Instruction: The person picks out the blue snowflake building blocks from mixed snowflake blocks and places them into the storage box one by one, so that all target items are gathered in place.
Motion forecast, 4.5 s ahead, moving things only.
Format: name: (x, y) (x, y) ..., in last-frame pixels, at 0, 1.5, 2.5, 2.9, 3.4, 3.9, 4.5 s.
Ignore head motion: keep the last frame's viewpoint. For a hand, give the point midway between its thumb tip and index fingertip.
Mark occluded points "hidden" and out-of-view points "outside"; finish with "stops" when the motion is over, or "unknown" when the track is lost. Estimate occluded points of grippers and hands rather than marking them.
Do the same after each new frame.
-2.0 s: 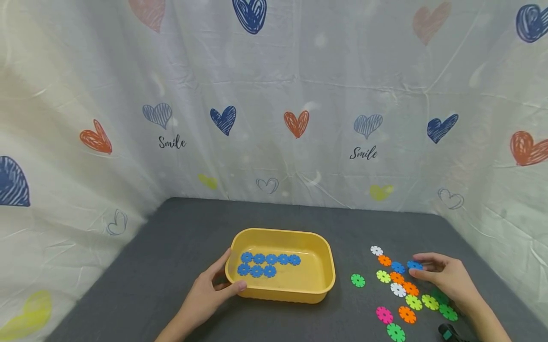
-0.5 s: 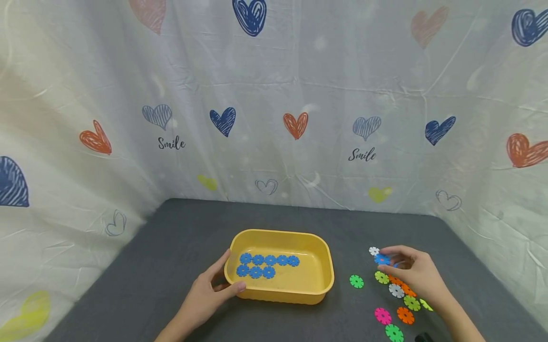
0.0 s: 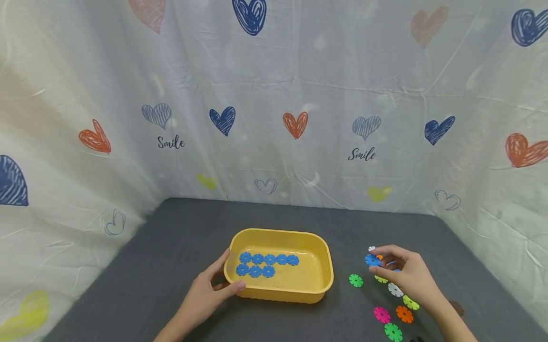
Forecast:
blue snowflake block: (373, 260) (320, 265) (282, 268) stops
right hand: (369, 262) (315, 267) (278, 270) (278, 272) (279, 272) (278, 271) (277, 266)

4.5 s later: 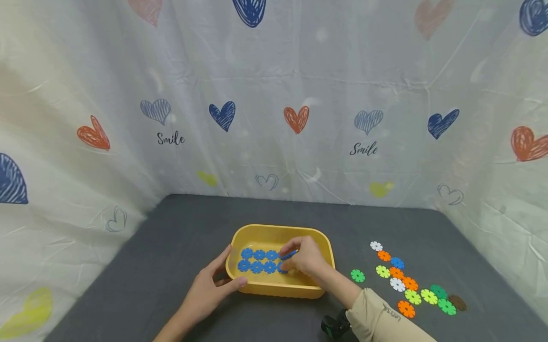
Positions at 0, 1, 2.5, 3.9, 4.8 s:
right hand: (278, 263) (282, 249) (390, 250) (394, 260) (394, 262)

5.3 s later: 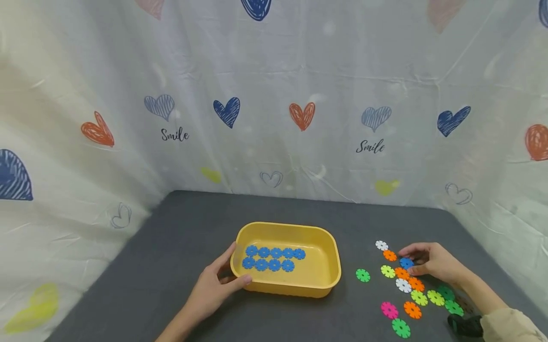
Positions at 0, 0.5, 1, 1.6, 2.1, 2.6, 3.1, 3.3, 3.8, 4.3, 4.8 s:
blue snowflake block: (406, 262) (406, 263) (406, 265) (406, 265) (404, 262) (397, 250) (358, 244) (347, 243) (321, 247) (297, 254) (300, 260)
right hand: (401, 266) (402, 266) (403, 266) (404, 267) (401, 265) (393, 252) (356, 246) (345, 246) (318, 250) (294, 259) (297, 265)

